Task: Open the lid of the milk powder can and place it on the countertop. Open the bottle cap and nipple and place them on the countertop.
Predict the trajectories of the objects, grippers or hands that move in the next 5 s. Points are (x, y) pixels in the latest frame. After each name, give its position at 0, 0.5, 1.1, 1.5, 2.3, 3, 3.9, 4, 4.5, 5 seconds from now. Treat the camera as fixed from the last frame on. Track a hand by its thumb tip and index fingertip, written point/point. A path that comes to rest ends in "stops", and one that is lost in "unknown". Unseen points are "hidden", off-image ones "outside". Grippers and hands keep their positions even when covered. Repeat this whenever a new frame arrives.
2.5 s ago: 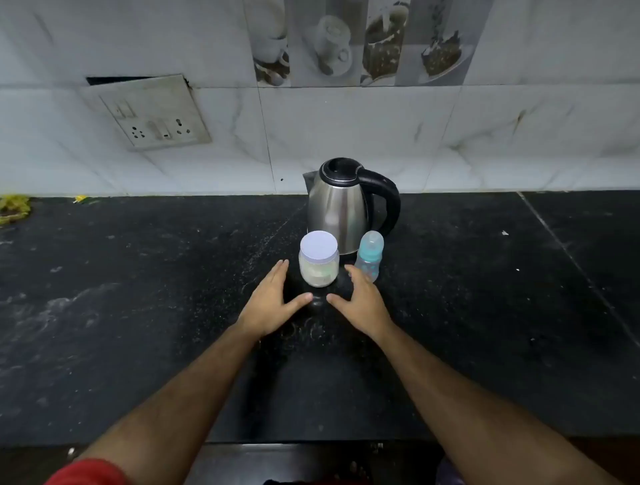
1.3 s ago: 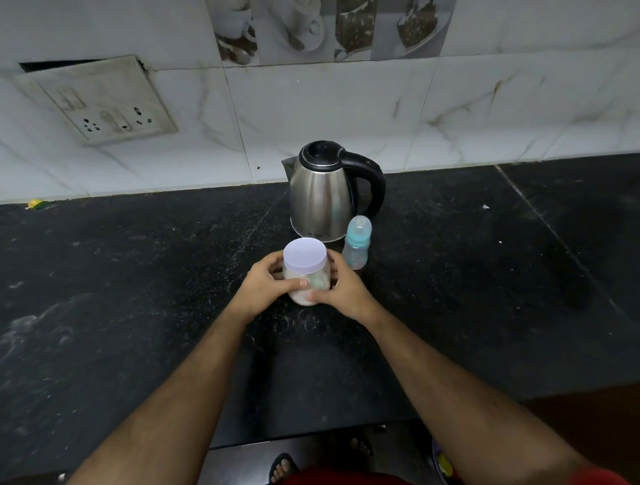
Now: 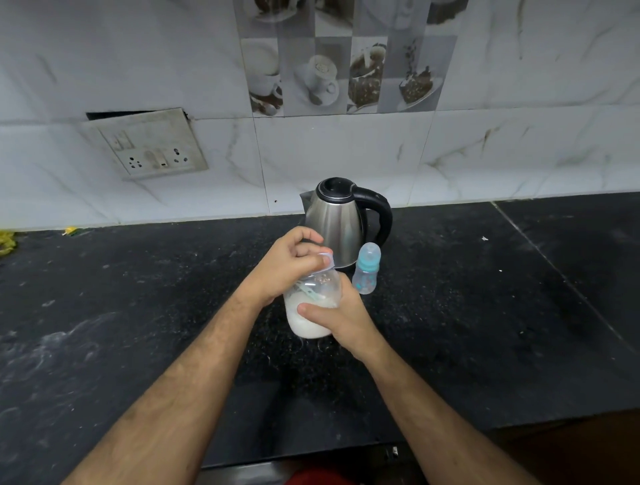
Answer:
clear jar of milk powder: (312, 303) (313, 299) (306, 305) (310, 305) (324, 298) (321, 299) (288, 298) (281, 295) (272, 291) (272, 291)
lavender jar lid: (316, 260) (313, 261) (296, 268) (299, 269) (271, 278) (246, 299) (240, 299) stops
small turquoise measuring scoop: hidden hidden hidden hidden hidden (314, 285) (282, 288) (276, 287) (267, 284) (267, 284)
left hand: (329, 262)/(324, 246) (331, 247)/(320, 237) (312, 278)/(293, 237) (314, 281)/(292, 241) (256, 257)/(272, 275) (243, 299)/(234, 300) (267, 306)/(270, 293) (260, 305)/(262, 292) (246, 302)/(249, 295) (328, 307)/(328, 300)
right hand: (296, 311)/(313, 276) (298, 307)/(317, 274) (290, 317)/(308, 278) (294, 318)/(311, 278) (312, 317)/(332, 280) (309, 316)/(327, 283) (280, 322)/(294, 287) (273, 320)/(286, 285) (272, 319)/(299, 275) (362, 304)/(368, 301)

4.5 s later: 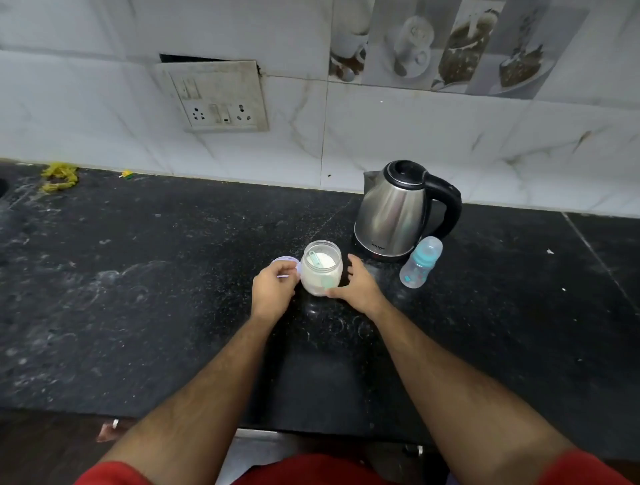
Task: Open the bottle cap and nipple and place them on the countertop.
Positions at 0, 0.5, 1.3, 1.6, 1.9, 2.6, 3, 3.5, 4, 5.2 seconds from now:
clear baby bottle: (416, 272) (416, 272) (417, 275) (423, 287) (423, 311) (393, 333) (398, 335) (466, 329) (479, 326) (417, 315)
clear dome bottle cap: (430, 247) (430, 247) (429, 248) (434, 255) (431, 267) (395, 281) (403, 280) (422, 279) (424, 278) (436, 283)
bottle nipple with turquoise ring: (425, 256) (425, 256) (426, 259) (432, 266) (430, 281) (397, 299) (403, 302) (479, 300) (492, 296) (434, 275)
left hand: (296, 275)/(300, 269) (377, 296)/(378, 288) (420, 272)/(418, 253) (427, 281)/(424, 261) (426, 294)/(423, 279) (397, 281)/(402, 274) (405, 281)/(407, 270) (426, 287)/(419, 262) (427, 288)/(423, 262) (450, 276)/(446, 277)
right hand: (319, 297)/(349, 257) (412, 298)/(418, 297) (426, 281)/(423, 264) (424, 292)/(427, 272) (413, 308)/(421, 289) (386, 330)/(389, 308) (388, 332)/(399, 312) (455, 323)/(476, 308) (470, 321)/(487, 304) (418, 315)/(400, 309)

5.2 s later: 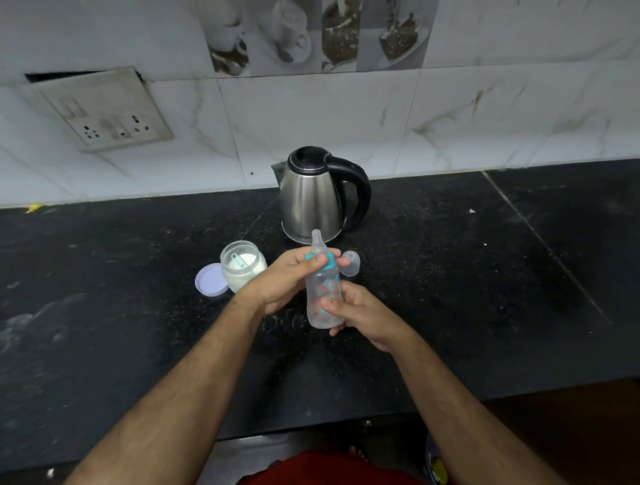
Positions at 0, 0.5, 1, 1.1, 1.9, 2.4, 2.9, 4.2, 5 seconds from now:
clear baby bottle: (324, 298) (315, 287) (321, 281) (319, 285) (324, 285) (321, 288) (333, 286) (361, 284) (290, 292)
bottle nipple with turquoise ring: (320, 256) (303, 247) (315, 247) (316, 248) (317, 250) (311, 251) (321, 246) (315, 266) (307, 266)
left hand: (335, 254)/(346, 256) (323, 250)/(331, 253) (308, 243)/(320, 244) (307, 253)/(318, 244) (316, 251)/(324, 239) (324, 255)/(324, 237) (330, 253)/(323, 242) (324, 279)/(301, 251) (276, 316)/(283, 295)
right hand: (317, 298)/(311, 295) (302, 293)/(306, 285) (309, 286)/(315, 278) (308, 287)/(313, 279) (312, 289)/(321, 280) (308, 294)/(318, 286) (320, 294)/(332, 279) (348, 300)/(361, 279) (283, 311)/(292, 288)

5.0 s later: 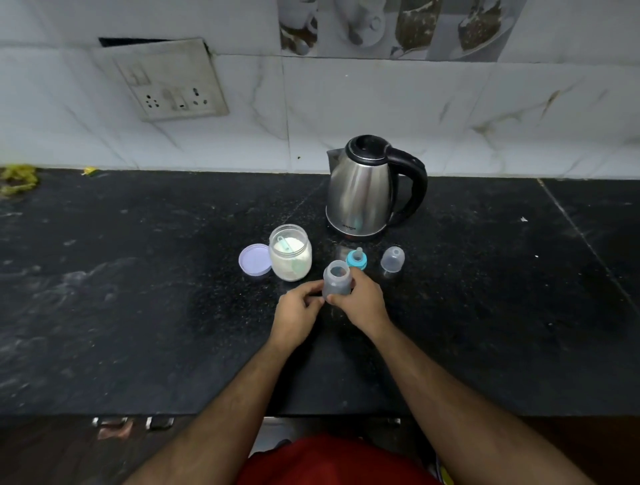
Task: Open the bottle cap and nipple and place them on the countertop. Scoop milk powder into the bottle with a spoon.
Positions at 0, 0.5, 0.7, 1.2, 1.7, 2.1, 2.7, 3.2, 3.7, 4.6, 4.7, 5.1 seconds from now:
small turquoise measuring scoop: (285, 245) (285, 245) (285, 245) (285, 245) (288, 253) (291, 257) (296, 262) (295, 265) (302, 260) (314, 252) (314, 250) (323, 239)
left hand: (319, 303)/(327, 283) (317, 303)/(317, 282) (293, 292)/(293, 283) (306, 265)/(276, 239) (300, 278)/(292, 237) (297, 282)/(297, 236) (296, 283)/(295, 239) (298, 287)/(298, 242) (300, 286)/(295, 238) (301, 281)/(295, 237) (302, 279)/(294, 237) (307, 276)/(293, 238)
right hand: (327, 299)/(337, 278) (330, 299)/(340, 273) (348, 288)/(348, 274) (330, 248)/(329, 253) (301, 250)/(288, 248) (302, 250)/(302, 250) (306, 249)/(302, 247) (311, 251)/(305, 246) (312, 261)/(307, 261) (332, 246)/(328, 252) (331, 244)/(327, 250) (347, 239)/(343, 246)

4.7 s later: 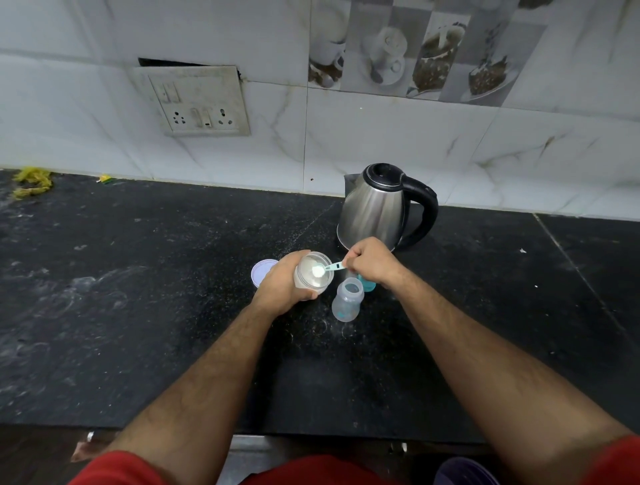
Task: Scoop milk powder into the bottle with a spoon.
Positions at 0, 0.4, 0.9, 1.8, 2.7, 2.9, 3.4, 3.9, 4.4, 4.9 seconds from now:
clear jar of milk powder: (313, 274) (311, 278) (309, 278) (309, 278) (309, 278) (309, 278) (308, 278) (293, 272) stops
small turquoise measuring scoop: (328, 268) (339, 258) (364, 281) (358, 289) (309, 271) (310, 270) (311, 268) (296, 262) stops
left hand: (316, 296)/(310, 255) (321, 293)/(309, 256) (312, 296)/(304, 296) (347, 303)/(341, 287) (303, 291)/(291, 275) (303, 292)/(291, 275) (298, 288)/(288, 271) (280, 282)/(273, 269) (355, 322)/(331, 289) (365, 308)/(349, 283)
right hand: (346, 263)/(344, 269) (363, 259)/(360, 266) (389, 285)/(385, 293) (374, 298)/(370, 295) (321, 258)/(321, 270) (316, 263)/(321, 274) (330, 260)/(324, 266) (324, 259)/(316, 267) (398, 263)/(391, 259) (420, 226)/(435, 210)

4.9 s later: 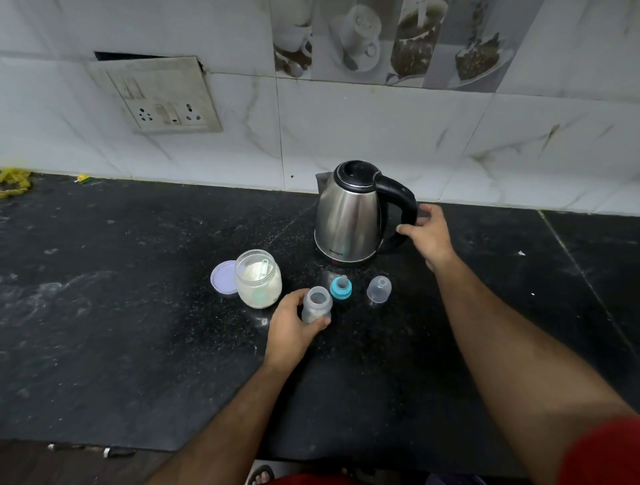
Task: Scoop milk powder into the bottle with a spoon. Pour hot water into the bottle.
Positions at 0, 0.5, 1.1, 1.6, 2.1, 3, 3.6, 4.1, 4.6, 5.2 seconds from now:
clear baby bottle: (316, 308) (319, 307) (320, 309) (317, 312) (306, 322) (293, 310) stops
steel electric kettle with black handle: (351, 213) (350, 213) (353, 211) (379, 189) (388, 307) (380, 311) (384, 308) (386, 306) (387, 300) (391, 296)
left hand: (330, 321)/(315, 293) (328, 321)/(315, 299) (326, 323)/(316, 302) (325, 325)/(314, 300) (313, 335)/(304, 306) (305, 321)/(301, 289) (303, 321)/(302, 290) (305, 324)/(302, 293) (301, 325)/(297, 292) (300, 322)/(295, 291)
right hand: (397, 229)/(416, 211) (391, 221)/(392, 219) (393, 216)/(397, 211) (438, 188)/(446, 190) (450, 301)/(463, 310) (430, 275)/(442, 283) (415, 261)/(431, 268) (412, 254)/(428, 262) (410, 247)/(431, 254) (417, 240)/(437, 245)

